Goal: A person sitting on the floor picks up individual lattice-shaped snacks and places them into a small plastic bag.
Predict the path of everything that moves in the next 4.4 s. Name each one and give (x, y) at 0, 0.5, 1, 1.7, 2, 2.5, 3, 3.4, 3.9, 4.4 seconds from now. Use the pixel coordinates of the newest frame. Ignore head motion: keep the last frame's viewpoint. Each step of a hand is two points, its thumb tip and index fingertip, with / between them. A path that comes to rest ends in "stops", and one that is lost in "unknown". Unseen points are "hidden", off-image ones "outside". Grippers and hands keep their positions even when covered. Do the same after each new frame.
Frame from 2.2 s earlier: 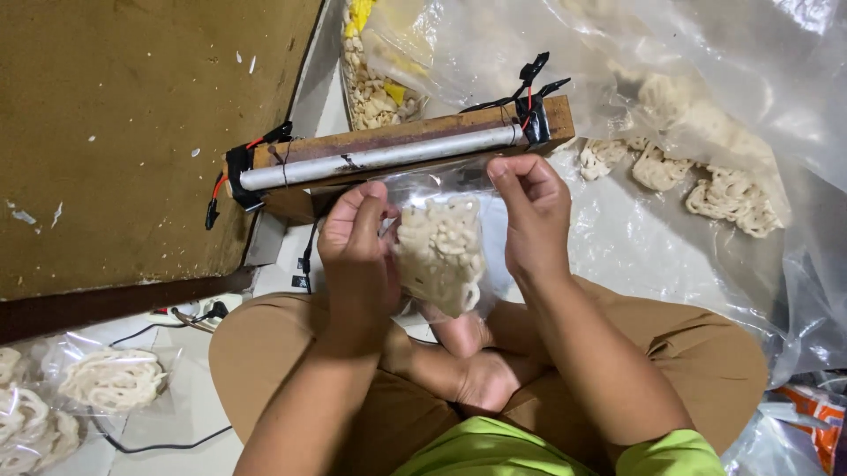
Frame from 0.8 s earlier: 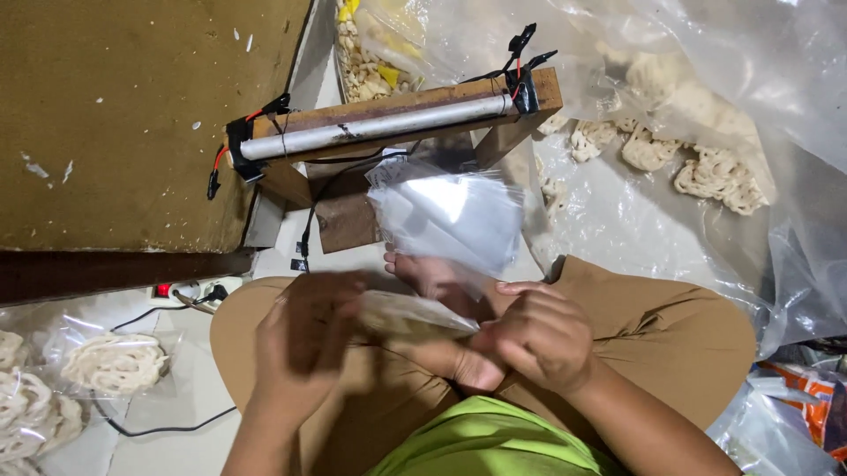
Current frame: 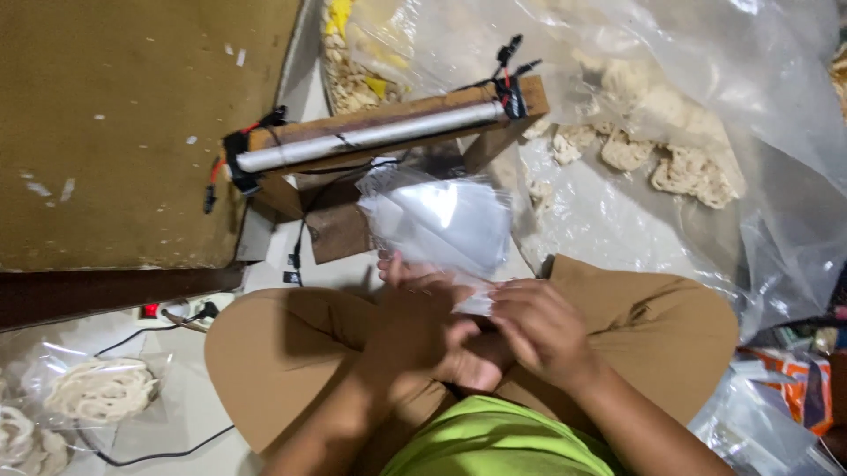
small clear plastic bag: (470, 301) (495, 285) (450, 239) (468, 268) (456, 262) (492, 242) (497, 272) (487, 260) (462, 267) (477, 256)
white lattice snack: hidden hidden hidden (605, 205) (597, 217) (559, 233) (501, 272) (478, 267) (462, 268) (469, 258)
white lattice snack: hidden hidden hidden (579, 191) (579, 191) (579, 191) (579, 191) (579, 191) (579, 191) (593, 148)
left hand: (482, 340)/(474, 289) (491, 287)/(483, 275) (433, 255)/(441, 227) (442, 291)/(452, 264) (436, 284)/(442, 263) (490, 232)/(485, 228) (486, 276)/(498, 232) (477, 301)/(462, 235) (461, 271)/(458, 240) (461, 268)/(452, 246)
right hand: (502, 312)/(498, 307) (490, 303)/(503, 292) (524, 170)/(515, 152) (600, 200)/(608, 173) (592, 209)/(602, 177) (612, 223)/(615, 188) (501, 299)/(505, 281) (535, 242)/(528, 232) (580, 178)/(573, 166) (620, 150)/(633, 140)

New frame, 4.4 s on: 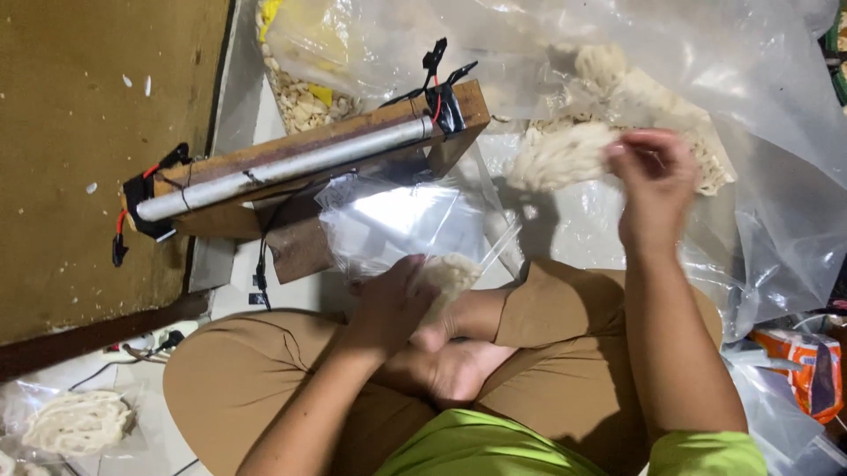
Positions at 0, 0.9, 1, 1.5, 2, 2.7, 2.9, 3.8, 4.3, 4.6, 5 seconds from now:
small clear plastic bag: (453, 275) (446, 287) (445, 290) (456, 295) (413, 316) (387, 302) (382, 282) (384, 257) (382, 256) (384, 260) (356, 306)
white lattice snack: (445, 278) (420, 302) hidden hidden hidden hidden hidden hidden hidden hidden hidden
white lattice snack: (564, 156) (451, 275) (441, 285) (438, 302) (400, 325) (376, 313) (371, 293) (379, 269) (377, 267) (380, 272) (353, 305)
left hand: (434, 291)/(428, 264) (438, 317)/(428, 271) (441, 330)/(431, 281) (441, 328)/(434, 276) (364, 320)/(365, 306) (334, 307)/(326, 297) (328, 302)/(331, 283) (301, 203)/(313, 205) (298, 199)/(310, 199) (301, 207)/(313, 207) (387, 356)/(381, 346)
right hand: (600, 151)/(614, 140) (506, 228)/(491, 222) (494, 255)/(476, 242) (506, 299)/(499, 278) (480, 315)/(476, 306) (458, 270)/(458, 265) (460, 256)/(438, 248) (414, 156)/(423, 160) (412, 158)/(424, 160) (421, 168)/(432, 169) (407, 339)/(400, 318)

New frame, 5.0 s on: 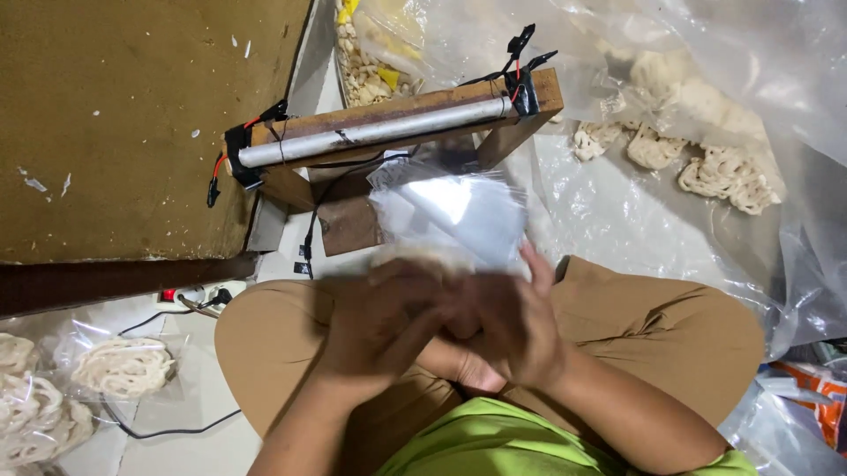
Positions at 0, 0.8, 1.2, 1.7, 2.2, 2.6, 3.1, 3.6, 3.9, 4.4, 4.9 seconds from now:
small clear plastic bag: hidden (470, 272) (476, 295) (522, 301) (508, 291) (516, 291) (485, 286) (445, 285) (477, 258) (539, 257) (507, 238)
white lattice snack: (596, 140) (596, 140) (596, 140) (596, 140) (596, 140) (596, 140) (596, 140) (601, 146) (615, 162) (565, 271) (507, 234)
left hand: (452, 310)/(449, 298) (304, 296)/(314, 284) (480, 324)/(478, 288) (515, 319)/(506, 316) (535, 315)/(522, 284) (461, 297)/(463, 290) (471, 304)/(471, 297) (411, 264)/(423, 247) (460, 274)/(465, 232) (523, 242)/(530, 225) (489, 230)/(497, 224)
right hand: (466, 301)/(460, 280) (488, 292)/(481, 282) (497, 312)/(492, 300) (511, 319)/(526, 316) (519, 312)/(516, 290) (590, 274)/(625, 236) (559, 263)/(556, 268) (580, 169)/(576, 151) (638, 172)/(631, 157) (589, 322)/(598, 299) (549, 161)/(540, 141)

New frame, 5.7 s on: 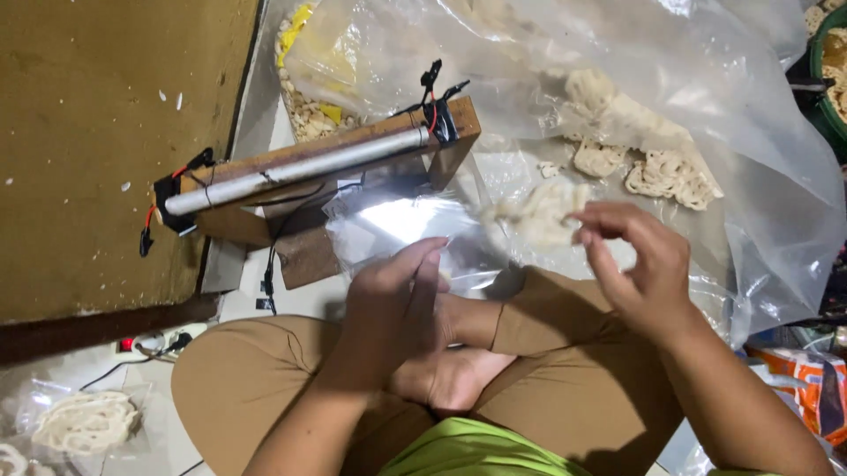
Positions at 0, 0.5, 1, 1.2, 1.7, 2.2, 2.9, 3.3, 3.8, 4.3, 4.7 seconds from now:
small clear plastic bag: (453, 271) (458, 269) (427, 262) (420, 309) (416, 299) (399, 275) (384, 246) (387, 244) (359, 294) hidden hidden
white lattice snack: (536, 216) (464, 256) (430, 254) (424, 310) (417, 304) (396, 276) (386, 248) (387, 247) (357, 298) hidden hidden
small clear plastic bag: hidden hidden hidden hidden hidden hidden hidden hidden hidden (429, 294) (445, 321)
left hand: (428, 262)/(443, 237) (434, 265)/(439, 236) (444, 289)/(463, 245) (393, 310)/(424, 306) (377, 302)/(380, 283) (344, 276)/(344, 255) (313, 205)/(322, 206) (314, 205)/(323, 206) (184, 325)/(195, 315) (327, 323)/(342, 316) (423, 333)/(429, 319)
right hand: (575, 232)/(567, 214) (496, 270)/(491, 280) (467, 279)/(462, 276) (461, 332)/(444, 306) (473, 291)/(471, 280) (463, 251)/(443, 238) (424, 165)/(432, 170) (427, 162)/(434, 166) (515, 208)/(509, 211) (443, 318)/(432, 293) (468, 325)/(481, 292)

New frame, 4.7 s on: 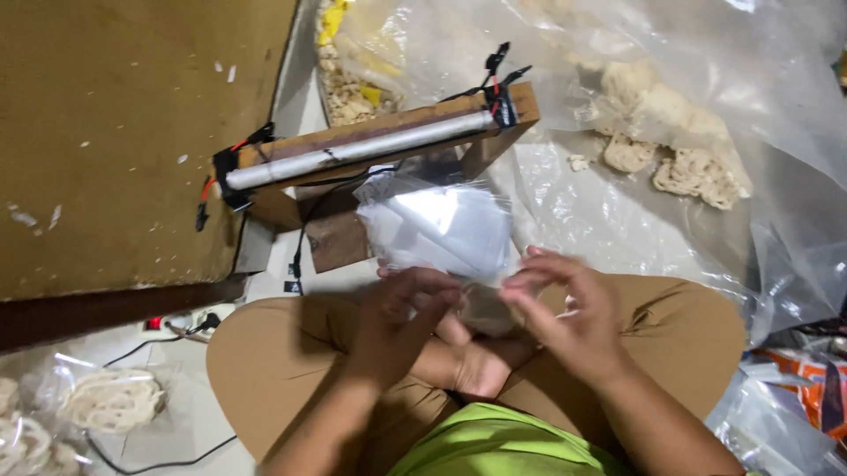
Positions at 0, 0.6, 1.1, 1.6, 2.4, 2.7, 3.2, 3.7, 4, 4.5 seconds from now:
small clear plastic bag: (482, 299) (523, 298) (439, 266) (517, 271) (508, 270) (513, 281) (492, 259) (511, 281) (517, 316) (484, 312)
white lattice snack: (629, 153) (629, 153) (628, 158) (609, 211) (553, 308) (543, 298) (546, 292) (519, 282) (519, 316) (494, 300)
left hand: (461, 308)/(468, 295) (517, 314)/(517, 309) (420, 259)/(418, 216) (493, 257)/(498, 247) (495, 267)/(481, 235) (489, 300)/(502, 258) (470, 261)/(476, 232) (508, 308)/(496, 266) (484, 338)/(479, 310) (482, 308)/(485, 291)
right hand: (502, 305)/(518, 273) (511, 317)/(528, 308) (607, 195)/(608, 173) (666, 223)/(677, 217) (579, 367)/(592, 364) (554, 329)/(556, 327) (578, 359)/(595, 347) (556, 303)/(550, 303) (549, 322)/(550, 303) (631, 215)/(635, 202)

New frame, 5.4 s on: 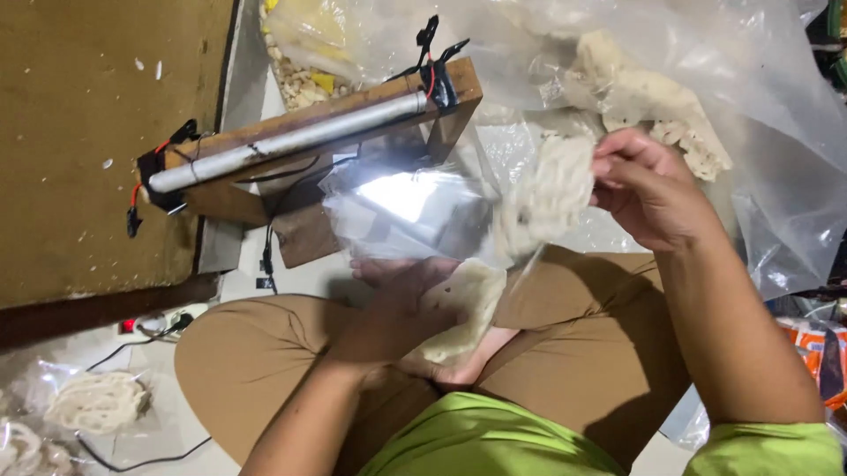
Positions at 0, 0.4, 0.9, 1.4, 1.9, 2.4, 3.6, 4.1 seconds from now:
small clear plastic bag: (470, 311) (464, 318) (477, 317) (436, 280) (414, 254) (393, 217) (389, 250) (45, 474)
white lattice snack: (463, 311) (446, 346) hidden hidden hidden hidden hidden hidden
white lattice snack: (545, 196) (483, 287) (480, 307) (434, 282) (412, 261) (383, 222) (383, 247) outside
left hand: (460, 319)/(464, 277) (484, 330)/(468, 273) (484, 327)/(481, 273) (385, 309)/(386, 282) (360, 266)/(363, 248) (339, 213)/(339, 209) (374, 279)/(375, 275) (103, 422)/(96, 414)
right hand: (604, 165)/(607, 154) (516, 247)/(507, 245) (512, 295)/(516, 285) (511, 286)/(500, 277) (491, 229)/(476, 217) (441, 160)/(446, 164) (434, 265)/(432, 239) (442, 231)/(436, 229)

